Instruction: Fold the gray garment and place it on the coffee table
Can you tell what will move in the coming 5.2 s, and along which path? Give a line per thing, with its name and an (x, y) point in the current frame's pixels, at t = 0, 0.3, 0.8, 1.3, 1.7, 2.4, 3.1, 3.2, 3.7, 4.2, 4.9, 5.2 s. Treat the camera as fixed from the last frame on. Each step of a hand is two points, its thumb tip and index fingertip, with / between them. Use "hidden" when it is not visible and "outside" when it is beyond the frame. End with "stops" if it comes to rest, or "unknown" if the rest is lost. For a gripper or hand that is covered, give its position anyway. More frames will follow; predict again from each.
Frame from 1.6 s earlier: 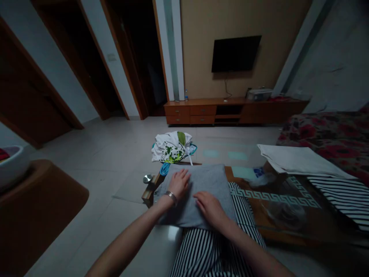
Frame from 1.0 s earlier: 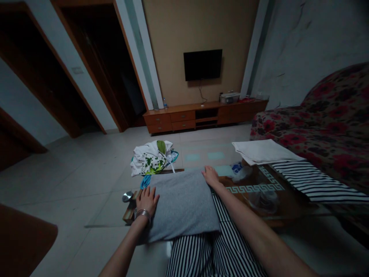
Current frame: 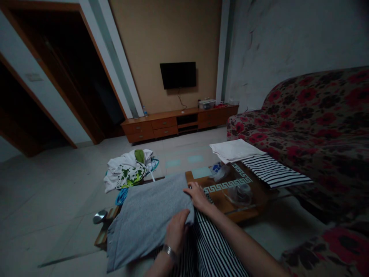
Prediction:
gray garment: (150, 218) (148, 195) (157, 164) (141, 186) (189, 201) (195, 205) (189, 208) (185, 208) (176, 221) (174, 225) (178, 222) (178, 216)
left hand: (182, 224)/(189, 211) (143, 177)/(146, 176) unknown
right hand: (192, 195)/(184, 191) (182, 176)/(180, 176) (171, 137)/(175, 133) (169, 148)/(172, 150) (209, 187)/(209, 187) (223, 199)/(223, 192) (149, 213)/(145, 206) (145, 209)/(146, 207) unknown

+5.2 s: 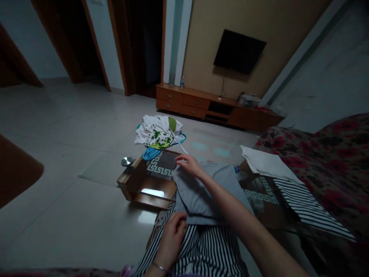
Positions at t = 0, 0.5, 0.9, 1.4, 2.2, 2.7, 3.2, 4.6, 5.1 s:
gray garment: (205, 196) (216, 189) (222, 192) (222, 196) (218, 193) (213, 191) (217, 189) (272, 154) (273, 154)
left hand: (185, 222)/(188, 217) (200, 207)/(194, 206) (198, 205)/(194, 215) (192, 162)/(188, 161) (210, 171)/(208, 167) (195, 160)/(192, 155) (197, 162)/(195, 158) (255, 145)/(258, 140) (257, 168)/(262, 165)
right hand: (178, 164)/(176, 162) (253, 216)/(251, 208) (263, 222)/(259, 216) (264, 226)/(258, 219) (240, 185)/(235, 179) (237, 174)/(238, 170) (246, 198)/(247, 197) (295, 164)/(295, 164) (295, 164)/(292, 165)

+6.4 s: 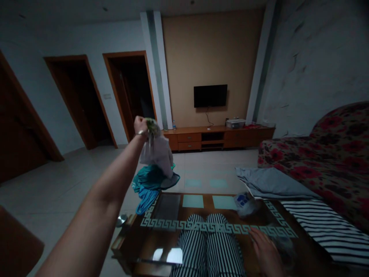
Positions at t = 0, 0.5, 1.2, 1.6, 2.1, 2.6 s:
white garment with green print: (164, 198) (201, 259) (200, 273) (200, 268) (209, 264) (215, 275)
right hand: (257, 243)/(249, 232) (260, 245)/(252, 237) (239, 245)/(235, 238) (218, 233)/(215, 228) (220, 221)/(214, 215) (221, 215)/(219, 207)

